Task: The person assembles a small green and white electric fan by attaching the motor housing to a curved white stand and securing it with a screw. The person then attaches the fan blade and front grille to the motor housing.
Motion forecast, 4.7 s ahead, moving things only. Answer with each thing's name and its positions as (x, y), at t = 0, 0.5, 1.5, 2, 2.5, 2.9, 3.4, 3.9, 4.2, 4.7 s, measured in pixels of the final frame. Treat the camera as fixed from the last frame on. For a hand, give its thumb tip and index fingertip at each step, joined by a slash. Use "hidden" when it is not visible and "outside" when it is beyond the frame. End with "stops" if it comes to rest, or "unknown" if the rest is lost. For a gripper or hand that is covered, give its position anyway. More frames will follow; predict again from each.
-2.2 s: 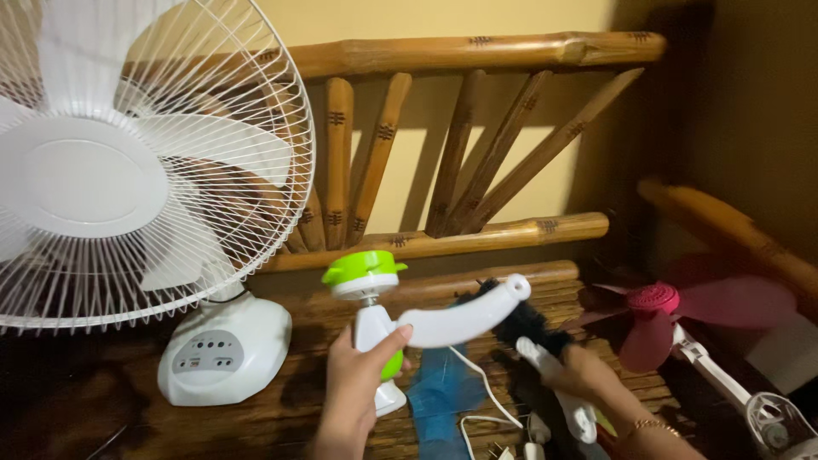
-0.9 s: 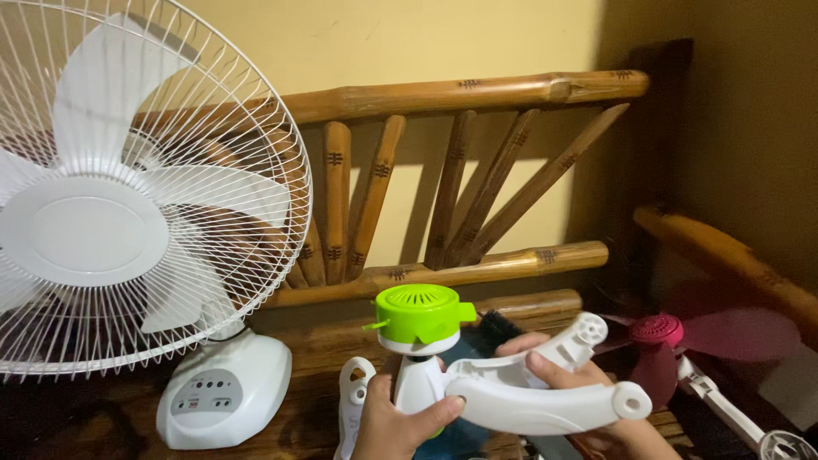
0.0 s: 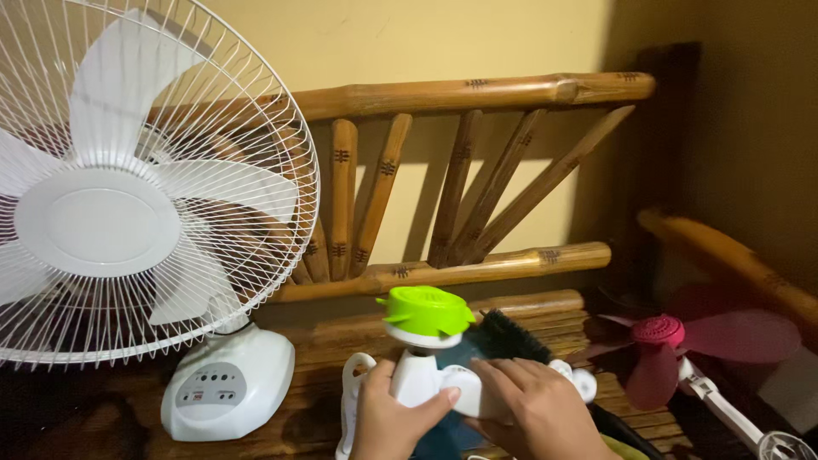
green and white fan motor housing: (421, 349) (416, 348) (429, 354) (410, 348) (389, 345) (397, 344) (421, 346) (410, 344) (406, 342) (419, 339)
smooth curved white stand half: (492, 397) (492, 394) (487, 402) (479, 390) (470, 384) (476, 380) (488, 384) (491, 377) (489, 373) (484, 370)
ribbed curved white stand half: (557, 371) (569, 352) (477, 376) (561, 348) (460, 357) (463, 355) (472, 362) (476, 354) (474, 349) (472, 347)
left hand: (453, 391)/(426, 370) (454, 395)/(438, 363) (462, 405)/(446, 371) (445, 384)/(427, 362) (435, 376)/(412, 354) (442, 381)/(416, 356) (463, 389)/(442, 354) (456, 386)/(432, 356) (455, 379)/(430, 351) (458, 380)/(440, 347)
right hand: (477, 425)/(476, 361) (492, 426)/(485, 355) (488, 436)/(476, 367) (493, 427)/(479, 363) (470, 425)/(476, 356) (499, 408)/(489, 350) (490, 409)/(482, 344) (515, 396)/(483, 339) (505, 390)/(484, 332) (510, 390)/(484, 330)

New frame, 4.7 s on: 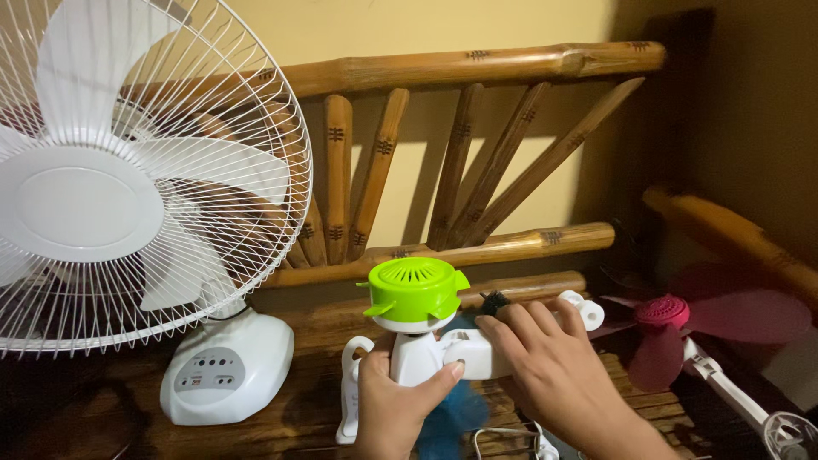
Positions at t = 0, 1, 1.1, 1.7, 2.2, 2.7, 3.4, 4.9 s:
green and white fan motor housing: (415, 327) (427, 340) (431, 342) (434, 355) (437, 351) (425, 361) (435, 363) (411, 354)
smooth curved white stand half: (483, 359) (483, 380) (488, 381) (490, 401) (488, 400) (489, 401) (495, 411) (497, 384)
ribbed curved white stand half: (470, 336) hidden hidden hidden hidden hidden hidden (503, 349)
left hand: (456, 369)/(438, 336) (454, 379)/(443, 355) (454, 378)/(449, 352) (447, 359)/(449, 385) (456, 387)/(449, 363) (454, 395)/(445, 362) (468, 407)/(457, 379) (452, 380)/(434, 366)
right hand: (510, 379)/(483, 318) (487, 368)/(490, 361) (489, 360)/(488, 357) (480, 368)/(512, 390) (485, 374)/(508, 382) (487, 380)/(504, 383) (490, 383)/(514, 391) (517, 426)/(497, 336)

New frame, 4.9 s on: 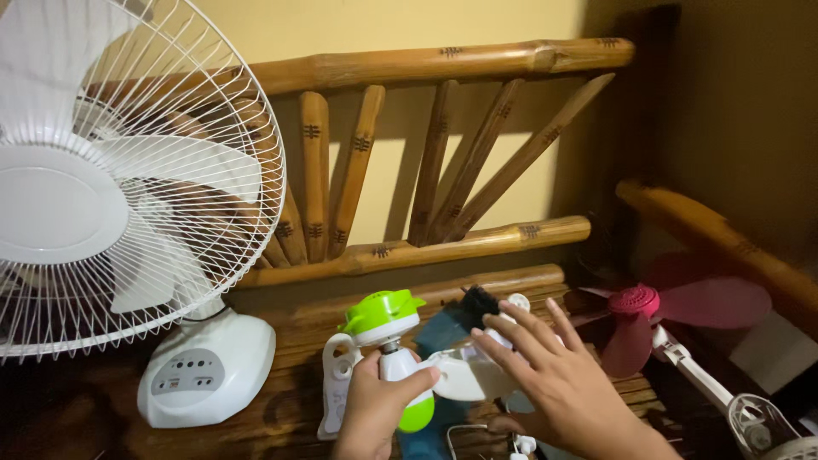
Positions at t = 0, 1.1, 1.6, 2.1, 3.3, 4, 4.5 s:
green and white fan motor housing: (392, 350) (398, 352) (395, 348) (390, 350) (414, 365) (405, 353) (408, 349)
smooth curved white stand half: (477, 377) (477, 373) (477, 355) (499, 346) (513, 364) (508, 344) (505, 348)
left hand: (434, 375)/(416, 361) (444, 376)/(432, 363) (440, 377)/(418, 345) (440, 385)/(424, 357) (459, 400)/(447, 383) (450, 379)/(437, 361) (444, 373)/(435, 356)
right hand: (496, 418)/(475, 330) (502, 394)/(481, 347) (489, 355)/(493, 288) (500, 353)/(487, 328) (554, 307)/(524, 314) (521, 330)/(509, 324) (519, 325)/(503, 333)

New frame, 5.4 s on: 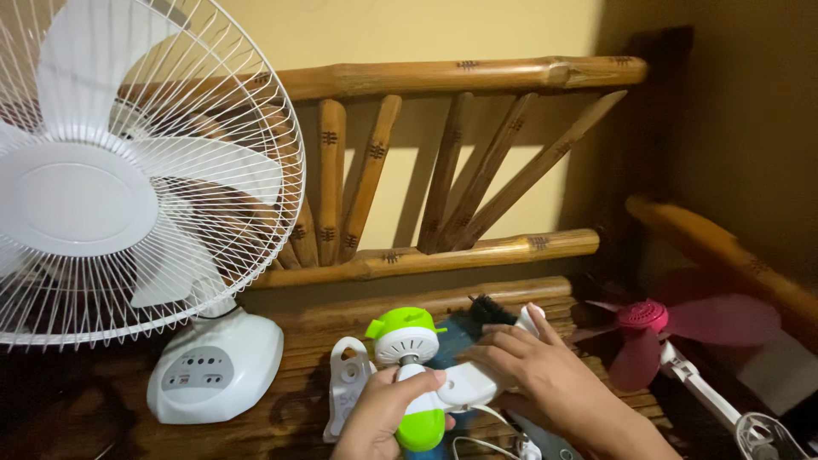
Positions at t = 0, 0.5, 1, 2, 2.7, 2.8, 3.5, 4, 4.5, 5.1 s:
green and white fan motor housing: (412, 369) (392, 373) (395, 370) (406, 368) (407, 372) (407, 373) (413, 373) (397, 366) (407, 371) (381, 366)
smooth curved white stand half: (481, 377) (458, 334) (466, 341) (493, 358) (504, 350) (500, 350) (504, 360) (495, 354) (491, 400) (533, 403)
left hand: (439, 375)/(438, 372) (404, 358)/(395, 342) (420, 362)/(410, 351) (441, 370)/(432, 362) (429, 376)/(432, 374) (430, 375)/(434, 373) (443, 397)/(439, 383) (432, 379)/(426, 370) (439, 386)/(435, 378) (415, 379)/(408, 373)
right hand: (498, 407)/(465, 352) (464, 390)/(470, 376) (490, 396)/(481, 374) (500, 336)/(478, 342) (512, 378)/(522, 364) (504, 374)/(518, 353) (526, 330)/(525, 307) (514, 339)/(526, 322) (509, 439)/(487, 378) (536, 435)/(551, 397)

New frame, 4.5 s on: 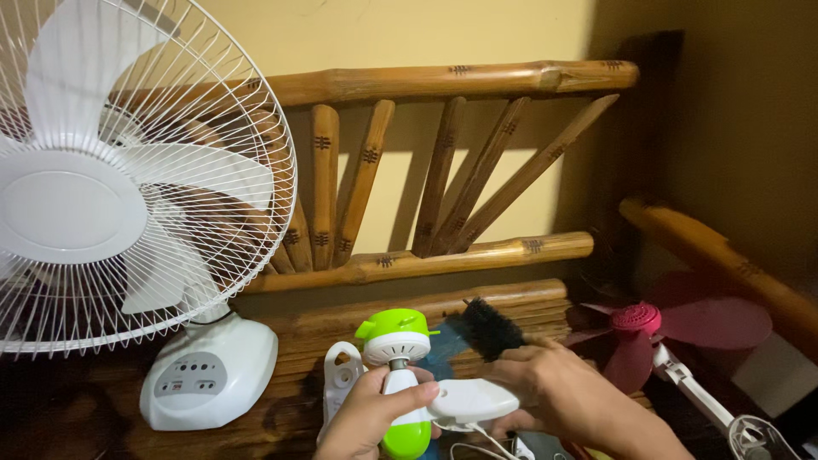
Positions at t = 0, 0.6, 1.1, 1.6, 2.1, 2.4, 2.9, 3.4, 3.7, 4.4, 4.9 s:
green and white fan motor housing: (400, 373) (375, 368) (364, 366) (371, 368) (357, 369) (360, 368) (371, 365) (380, 368) (391, 369) (386, 368) (381, 368)
smooth curved white stand half: (477, 400) (526, 404) (546, 422) stops
ribbed curved white stand half: hidden (469, 387) (460, 373) (471, 390) (449, 362) (452, 365) (464, 363) (465, 359) (470, 381) (476, 394) (467, 396)
left hand: (432, 388)/(428, 380) (408, 381)/(402, 375) (399, 377)/(396, 369) (405, 381)/(403, 378) (384, 367)/(385, 366) (391, 372)/(394, 370) (410, 372)/(400, 367) (419, 379)/(410, 372) (427, 386)/(417, 372) (420, 387)/(412, 378) (413, 381)/(411, 378)
right hand: (501, 439)/(480, 379) (531, 437)/(545, 398) (500, 400)/(492, 402) (531, 359)/(534, 360) (517, 350)/(522, 344) (505, 349)/(518, 358) (503, 346)/(513, 367) (503, 365)/(503, 352) (507, 383)/(496, 352) (507, 396)/(507, 362) (498, 383)/(490, 378)

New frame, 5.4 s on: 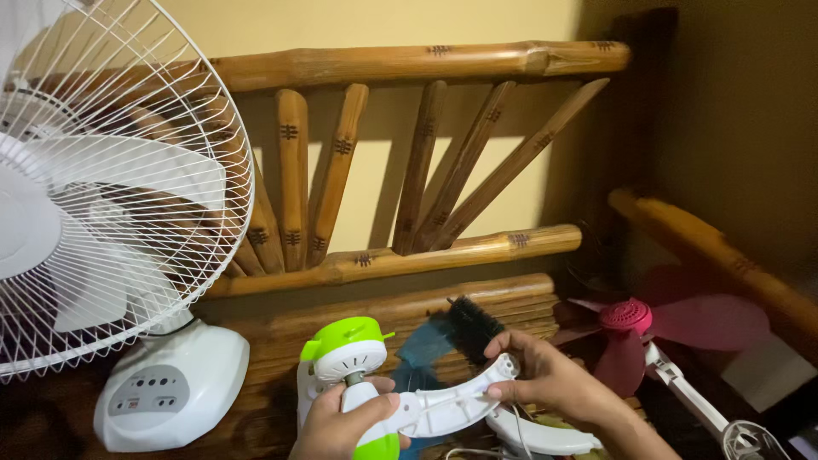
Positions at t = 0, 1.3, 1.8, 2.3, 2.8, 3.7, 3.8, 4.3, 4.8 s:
green and white fan motor housing: (357, 381) (354, 377) (344, 356) (370, 368) (376, 368) (377, 373) (378, 373) (385, 377) (387, 380)
smooth curved white stand half: (541, 437) (524, 430) (532, 296) (456, 392) (457, 390) (459, 400) (460, 402) (467, 405) (465, 411)
ribbed curved white stand half: (458, 404) (457, 379) (437, 351) hidden hidden hidden hidden hidden hidden
left hand: (390, 394)/(390, 390) (391, 383)/(386, 378) (378, 358)/(374, 353) (403, 371)/(399, 373) (415, 376)/(408, 371) (414, 385)/(411, 379) (416, 386)/(410, 380) (426, 398)/(416, 384) (426, 403)/(417, 389)
right hand: (489, 385)/(485, 352) (548, 443)/(540, 416) (540, 337)/(545, 301) (495, 406)/(464, 370) (497, 406)/(458, 369) (491, 418)/(447, 366) (496, 424)/(458, 372) (502, 435)/(470, 378) (494, 444)/(459, 387)

